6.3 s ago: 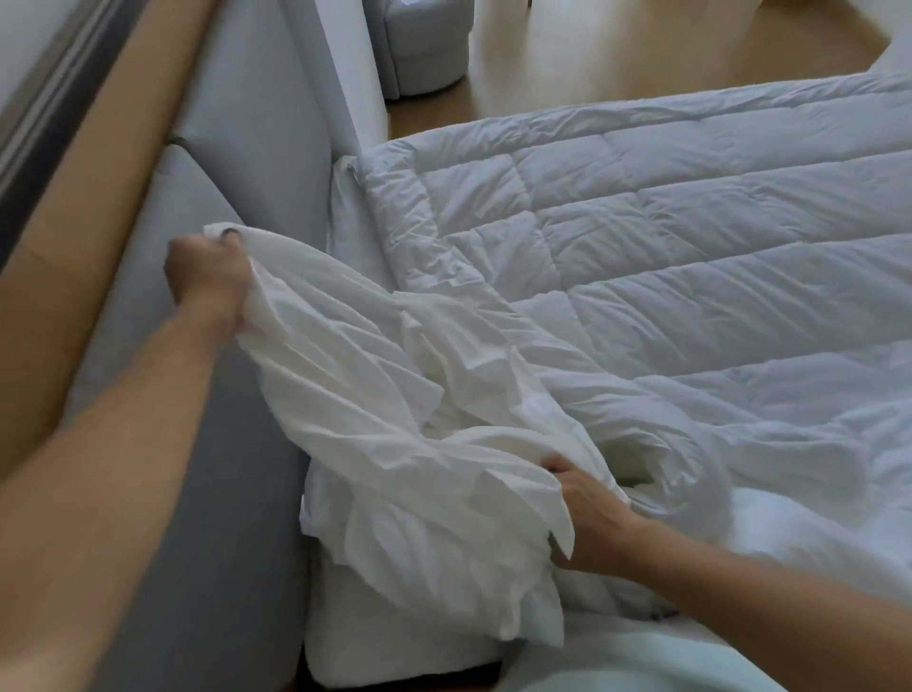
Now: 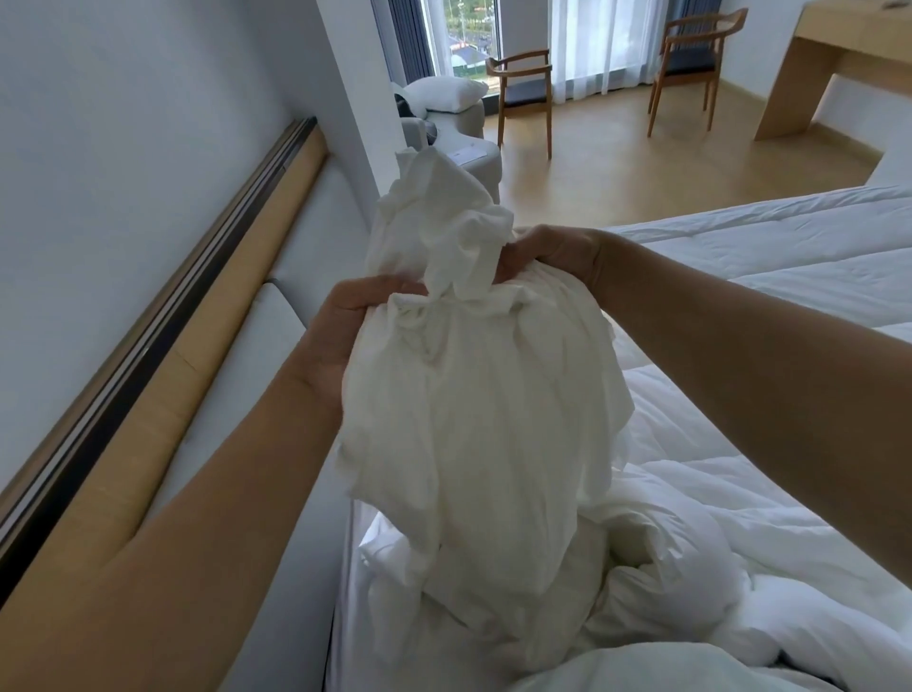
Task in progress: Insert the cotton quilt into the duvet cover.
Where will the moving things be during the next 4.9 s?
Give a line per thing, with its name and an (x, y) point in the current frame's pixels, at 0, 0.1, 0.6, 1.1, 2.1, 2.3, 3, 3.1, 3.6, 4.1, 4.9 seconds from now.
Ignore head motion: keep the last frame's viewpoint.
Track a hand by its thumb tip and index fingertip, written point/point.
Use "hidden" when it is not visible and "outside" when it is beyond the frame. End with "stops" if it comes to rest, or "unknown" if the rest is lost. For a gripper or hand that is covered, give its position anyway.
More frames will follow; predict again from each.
white duvet cover: (477, 414) (483, 415) (475, 411) (474, 426) (458, 470) (497, 499) (542, 516) (540, 517) (540, 523) (545, 521) (505, 511)
white cotton quilt: (741, 399) (741, 399) (741, 399) (741, 399) (741, 399) (741, 399) (762, 470) (761, 469) (741, 489) (873, 459) (668, 420)
left hand: (431, 267)/(439, 283) (421, 292)/(467, 273) (417, 286)/(415, 303) (419, 348)/(441, 319) (436, 394)/(439, 390) (484, 456)/(488, 458) (518, 554)/(522, 573) (511, 568)/(515, 585) (499, 609)/(507, 629) (525, 586)/(533, 604) (485, 547)/(501, 556)
right hand: (498, 297)/(454, 293) (479, 287)/(452, 285) (481, 273)/(454, 279) (478, 330)/(444, 312) (457, 517)/(454, 451) (498, 527)/(492, 532) (696, 593)/(685, 591) (731, 555)/(727, 545) (588, 637)/(582, 602) (613, 521)/(602, 509) (503, 530)/(514, 538)

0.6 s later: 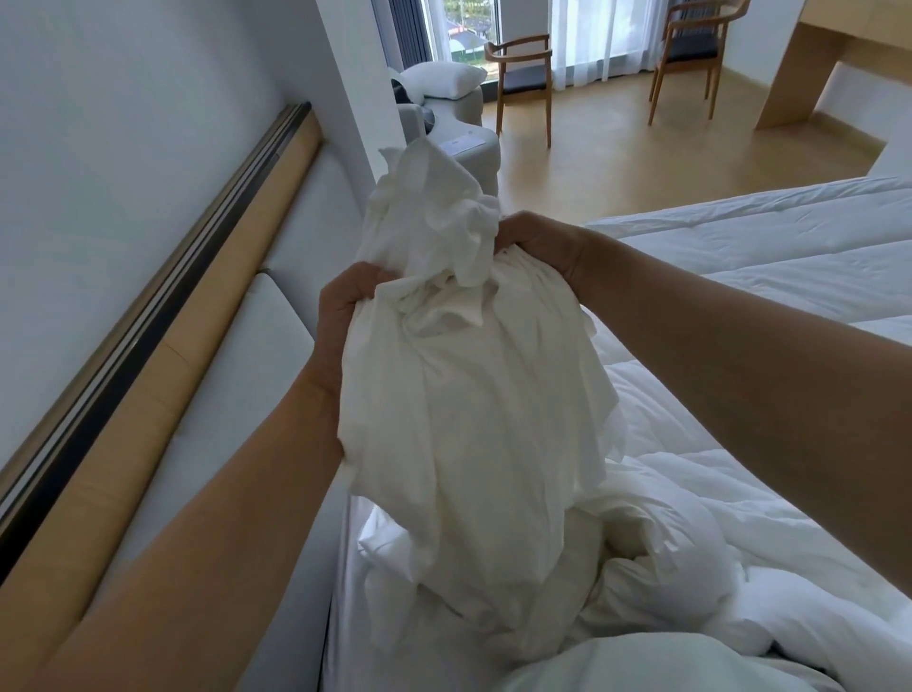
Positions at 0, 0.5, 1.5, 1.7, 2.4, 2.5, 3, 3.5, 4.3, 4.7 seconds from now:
white duvet cover: (470, 407) (470, 421) (453, 464) (492, 493) (538, 509) (536, 510) (536, 516) (541, 514) (501, 505) (490, 499)
white cotton quilt: (720, 407) (720, 407) (720, 407) (720, 407) (761, 466) (759, 465) (739, 485) (883, 460) (668, 423) (580, 405)
left hand: (410, 277)/(408, 295) (413, 342)/(437, 311) (431, 387)/(435, 383) (480, 449)/(484, 451) (514, 547)/(517, 566) (506, 561)/(510, 578) (494, 602)/(502, 621) (521, 579)/(528, 597) (481, 540)/(497, 549) (470, 539)/(484, 547)
right hand: (477, 265)/(449, 270) (474, 323)/(439, 304) (453, 511)/(450, 445) (494, 521)/(488, 525) (691, 585)/(680, 582) (726, 547)/(722, 537) (583, 628)/(577, 592) (609, 514)/(598, 503) (499, 524)/(509, 532) (481, 521)/(481, 515)

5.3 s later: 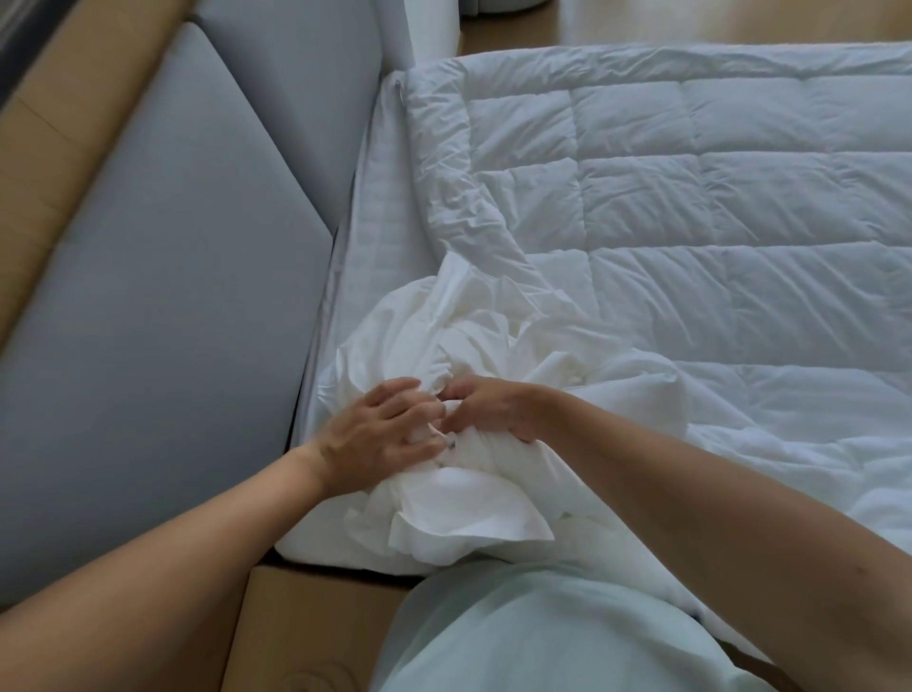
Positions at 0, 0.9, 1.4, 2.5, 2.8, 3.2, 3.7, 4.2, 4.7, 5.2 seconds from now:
white duvet cover: (456, 385) (430, 394) (425, 401) (443, 434) (443, 440) (475, 432) (549, 486) (582, 504) (601, 502) (594, 528)
white cotton quilt: (698, 285) (701, 284) (698, 287) (726, 311) (723, 316) (729, 320) (768, 334) (787, 336) (763, 328) (794, 334)
left hand: (424, 420)/(443, 424) (398, 416)/(409, 406) (407, 417)/(416, 408) (435, 478)/(444, 469) (436, 447)/(444, 443) (484, 445)/(493, 441) (468, 494)/(481, 483) (395, 564)/(385, 544) (341, 535)/(349, 520) (265, 458)/(275, 416)
right hand: (443, 431)/(426, 424) (425, 424)/(419, 403) (432, 427)/(426, 411) (471, 451)/(446, 431) (477, 435)/(471, 443) (470, 483)/(481, 456) (632, 463)/(636, 468) (694, 437)/(690, 436) (735, 457)/(748, 464) (777, 532)/(792, 547)

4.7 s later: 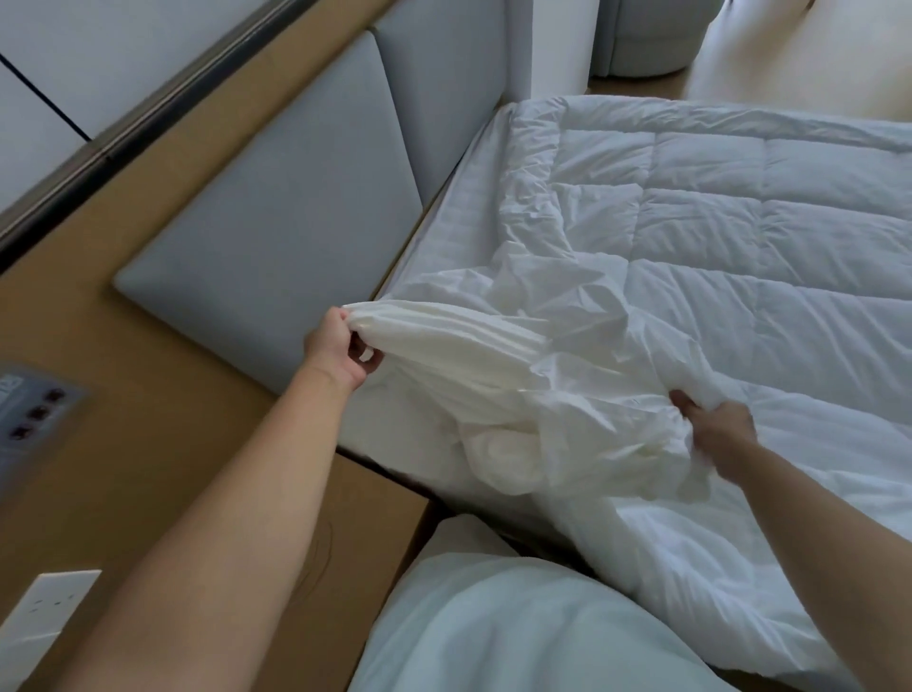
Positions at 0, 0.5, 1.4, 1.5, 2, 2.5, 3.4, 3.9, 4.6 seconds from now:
white duvet cover: (542, 378) (532, 399) (490, 372) (492, 372) (494, 388) (502, 381) (560, 376) (575, 375) (628, 387)
white cotton quilt: (741, 314) (760, 336) (647, 310) (824, 301) stops
left hand: (355, 325)/(362, 316) (325, 285)/(339, 271) (364, 244)/(358, 256) (406, 283)/(358, 244) (440, 319)/(449, 318) (438, 252)/(440, 248) (425, 260)/(430, 256) (591, 366)/(607, 350) (573, 319)/(581, 314)
right hand: (670, 390)/(690, 412) (682, 444)/(699, 470) (463, 368)/(458, 369) (461, 362)/(460, 366) (475, 349)/(478, 343) (540, 437)/(583, 434) (562, 421)/(584, 394) (609, 375)/(621, 361) (791, 485)/(787, 445)

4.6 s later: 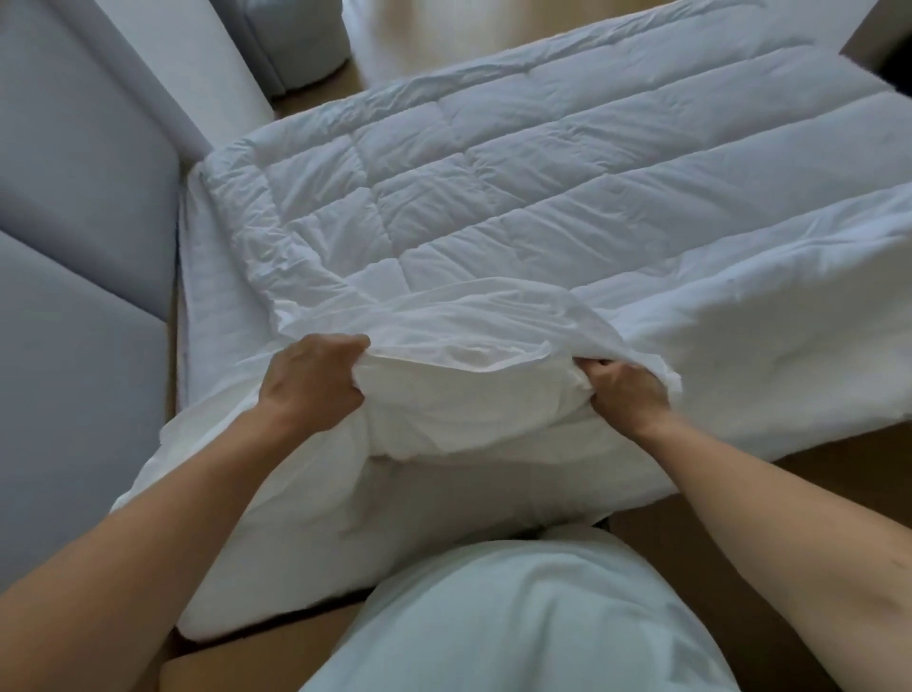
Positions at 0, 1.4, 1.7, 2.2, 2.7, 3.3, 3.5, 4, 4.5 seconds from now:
white duvet cover: (442, 399) (447, 391) (443, 399) (483, 392) (572, 356) (532, 380) (541, 370) (565, 370) (503, 393)
left hand: (349, 381)/(351, 374) (336, 389)/(335, 360) (431, 458)/(452, 383) (454, 361)/(466, 361) (397, 402)/(407, 384) (434, 446)/(456, 428) (414, 477)/(437, 455) (463, 484)/(481, 472) (511, 489)/(499, 468)
right hand: (600, 384)/(581, 353) (591, 346)/(610, 346) (580, 359)/(599, 362) (606, 322)/(610, 333) (761, 276)/(776, 294) (586, 332)/(593, 316) (628, 274)/(633, 278) (692, 298)/(681, 276) (476, 351)/(474, 325)

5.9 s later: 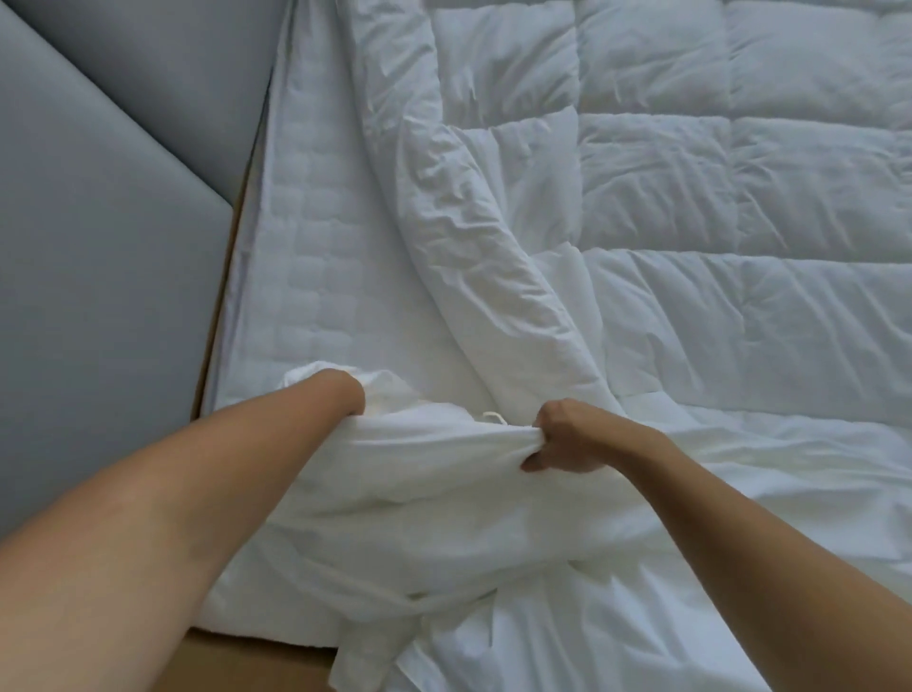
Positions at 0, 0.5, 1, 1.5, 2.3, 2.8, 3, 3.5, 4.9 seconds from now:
white duvet cover: (499, 535) (440, 452) (436, 375) (420, 384) (388, 328) (463, 338) (470, 347) (507, 374) (574, 517)
left hand: (367, 425)/(361, 399) (237, 247)/(191, 239) (296, 260)/(251, 212) (372, 293)/(374, 293) (225, 104)/(226, 68) (332, 150)/(310, 109) (289, 140)/(258, 86) (314, 214)/(346, 145) (585, 551)/(578, 549)
right hand: (522, 465)/(545, 450) (493, 438)/(521, 427) (489, 456)/(527, 442) (441, 298)/(456, 302) (383, 315)/(400, 291) (552, 285)/(575, 287) (545, 325)/(569, 286) (630, 349)/(645, 337) (638, 440)/(651, 456)

